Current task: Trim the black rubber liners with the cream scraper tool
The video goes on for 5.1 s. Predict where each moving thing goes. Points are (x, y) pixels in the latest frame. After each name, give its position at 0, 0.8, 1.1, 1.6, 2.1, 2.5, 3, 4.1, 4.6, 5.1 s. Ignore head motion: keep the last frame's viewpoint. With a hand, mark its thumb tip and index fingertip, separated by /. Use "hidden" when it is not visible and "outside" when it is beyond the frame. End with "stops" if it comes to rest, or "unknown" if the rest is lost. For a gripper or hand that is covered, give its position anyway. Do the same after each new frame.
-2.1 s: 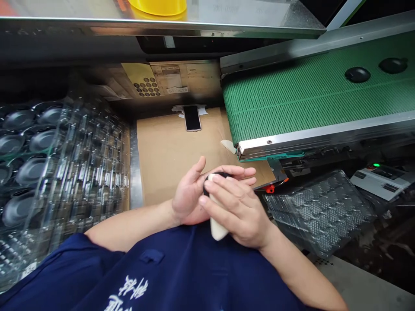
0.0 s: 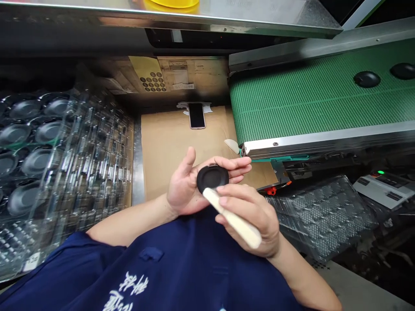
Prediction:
cream scraper tool: (232, 219) (246, 191) (241, 200) (243, 211) (239, 201) (209, 223) (230, 241) (241, 237) (263, 215) (230, 206)
black rubber liner: (212, 180) (217, 182) (216, 176) (221, 183) (220, 189) (225, 185) (215, 182) (224, 208) (210, 206) (187, 182)
left hand: (195, 145)/(234, 167) (212, 158)/(232, 165) (210, 155)/(230, 163) (205, 151)/(246, 159) (213, 161)/(243, 164) (210, 159)/(241, 171) (205, 154)/(235, 158) (205, 169)/(238, 184) (225, 207)/(199, 159) (191, 173)/(191, 174)
right hand: (225, 216)/(222, 201) (235, 196)/(233, 181) (232, 201)/(228, 188) (235, 210)/(229, 195) (236, 205)/(229, 188) (215, 220)/(196, 204) (229, 229)/(212, 217) (233, 232)/(216, 223) (252, 217)/(246, 203) (228, 205)/(221, 199)

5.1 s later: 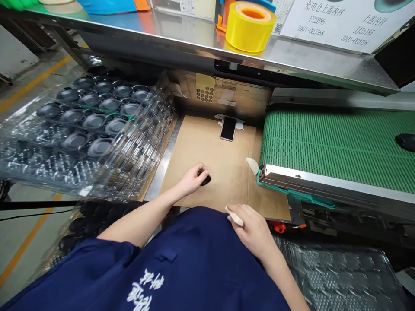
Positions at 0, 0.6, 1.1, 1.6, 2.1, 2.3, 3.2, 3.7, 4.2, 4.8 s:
cream scraper tool: (235, 217) (242, 216) (264, 224) (301, 240) (327, 252) (372, 271) (231, 220) (210, 211) (225, 231) (234, 211)
black rubber liner: (205, 179) (183, 169) (176, 163) stops
black rubber liner: (407, 142) (407, 142) (407, 142) (407, 142) outside outside (226, 179) (221, 177) (218, 186) (220, 199)
left hand: (209, 173)/(208, 175) (187, 170)/(183, 161) (206, 153)/(197, 138) (403, 160)/outside outside outside (227, 163)/(249, 160) (213, 156)/(235, 169) (207, 156)/(236, 176) (213, 166)/(240, 188)
right hand: (233, 216)/(228, 207) (240, 216)/(235, 208) (261, 225)/(257, 216) (296, 240)/(295, 230) (322, 251)/(324, 241) (368, 270)/(366, 254) (230, 219)/(227, 196) (207, 215)/(203, 191) (219, 229)/(211, 210) (228, 214)/(220, 198)

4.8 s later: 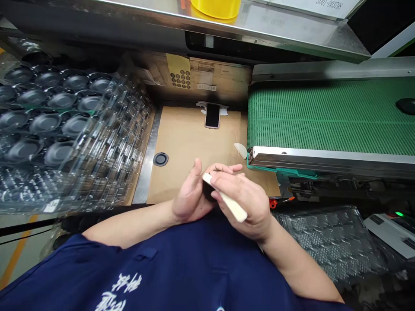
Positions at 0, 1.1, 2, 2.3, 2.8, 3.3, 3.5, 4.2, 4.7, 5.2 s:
cream scraper tool: (225, 198) (229, 207) (234, 198) (222, 202) (208, 208) (223, 191) (216, 205) (237, 196) (232, 200) (250, 204)
black rubber liner: (210, 188) (214, 183) (216, 188) (212, 184) (215, 174) (211, 178) (208, 172) (214, 181) (219, 183) (220, 183)
left hand: (197, 156)/(229, 174) (213, 166)/(236, 167) (215, 167)/(234, 175) (201, 158)/(229, 168) (204, 156)/(228, 162) (210, 159)/(232, 158) (208, 154)/(228, 154) (214, 161)/(241, 159) (216, 158)/(245, 165) (206, 152)/(248, 167)
right hand: (220, 202)/(208, 187) (229, 200)/(216, 189) (226, 196)/(220, 190) (215, 203)/(211, 185) (205, 219)/(198, 196) (227, 199)/(216, 178) (224, 207)/(209, 188) (238, 196)/(227, 176) (233, 203)/(222, 184) (239, 203)/(237, 184)

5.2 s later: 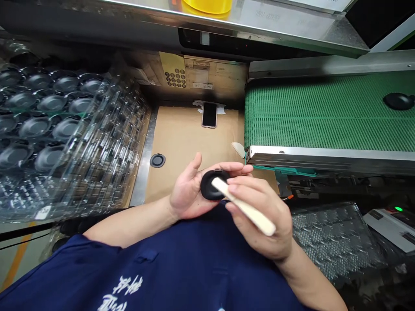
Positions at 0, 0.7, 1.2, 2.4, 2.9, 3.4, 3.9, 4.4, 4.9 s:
cream scraper tool: (244, 206) (235, 197) (231, 203) (202, 210) (211, 197) (235, 205) (223, 213) (214, 210) (213, 209)
black rubber liner: (215, 185) (209, 180) (206, 178) (207, 172) (196, 175) (192, 178) (195, 177) (197, 176) (184, 176)
left hand: (200, 153)/(242, 168) (207, 158)/(228, 164) (202, 155)/(222, 162) (189, 150)/(222, 159) (192, 154)/(213, 155) (165, 148)/(210, 155) (185, 163)/(210, 154) (209, 188)/(186, 153) (187, 170)/(184, 163)
right hand: (233, 205)/(229, 186) (229, 198)/(221, 182) (225, 204)/(218, 188) (205, 211)/(190, 196) (218, 196)/(199, 184) (228, 213)/(219, 192) (219, 220)/(209, 199) (208, 215)/(200, 206) (209, 212)/(202, 203)

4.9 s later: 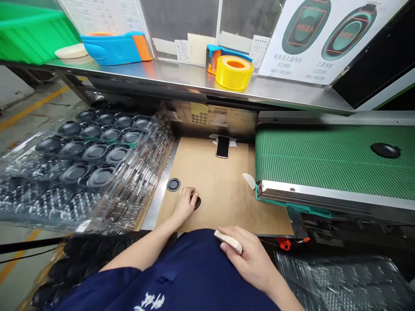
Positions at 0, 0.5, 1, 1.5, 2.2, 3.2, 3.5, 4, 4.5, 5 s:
cream scraper tool: (228, 241) (228, 243) (252, 247) (302, 257) (327, 258) (230, 238) (213, 234) (220, 251) (240, 230) (247, 226)
black rubber liner: (196, 202) (184, 166) hidden hidden hidden (180, 166) stops
black rubber liner: (386, 150) (386, 150) (386, 150) (386, 150) (395, 153) (221, 202) (225, 200) (222, 202) (228, 209) (228, 202)
left hand: (201, 196)/(198, 189) (191, 169)/(187, 161) (217, 158)/(215, 148) (378, 172)/(387, 152) outside/(408, 149) (222, 188)/(242, 189) (213, 181)/(237, 196) (214, 174)/(240, 192) (221, 179)/(247, 200) (227, 183)/(244, 190)
right hand: (224, 244)/(218, 233) (225, 246)/(219, 235) (248, 252)/(243, 238) (296, 261)/(294, 247) (322, 261)/(321, 249) (224, 238)/(218, 218) (206, 241)/(201, 217) (215, 246)/(207, 228) (236, 228)/(228, 209) (240, 223)/(237, 206)

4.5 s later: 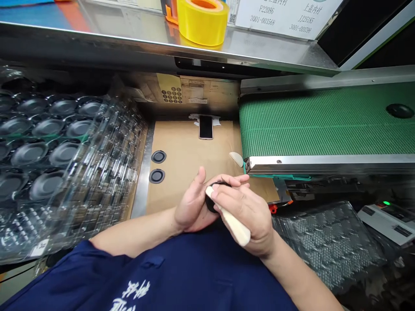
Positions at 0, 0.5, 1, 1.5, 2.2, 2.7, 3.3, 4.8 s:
cream scraper tool: (230, 218) (237, 210) (239, 219) (245, 211) (253, 212) (258, 221) (249, 220) (259, 225)
black rubber liner: (216, 196) (215, 188) (219, 190) (223, 198) (227, 200) (230, 200) (229, 204) (231, 207)
left hand: (203, 165)/(235, 184) (212, 168)/(231, 173) (219, 169)/(239, 177) (225, 180)/(247, 181) (229, 180)/(252, 182) (231, 180)/(254, 179) (234, 186)/(258, 190) (237, 186)/(262, 191)
right hand: (226, 214)/(214, 198) (230, 207)/(225, 192) (232, 213)/(227, 198) (244, 210)/(233, 198) (247, 209)/(244, 197) (253, 218)/(248, 200) (250, 218)/(240, 202) (253, 222)/(245, 204)

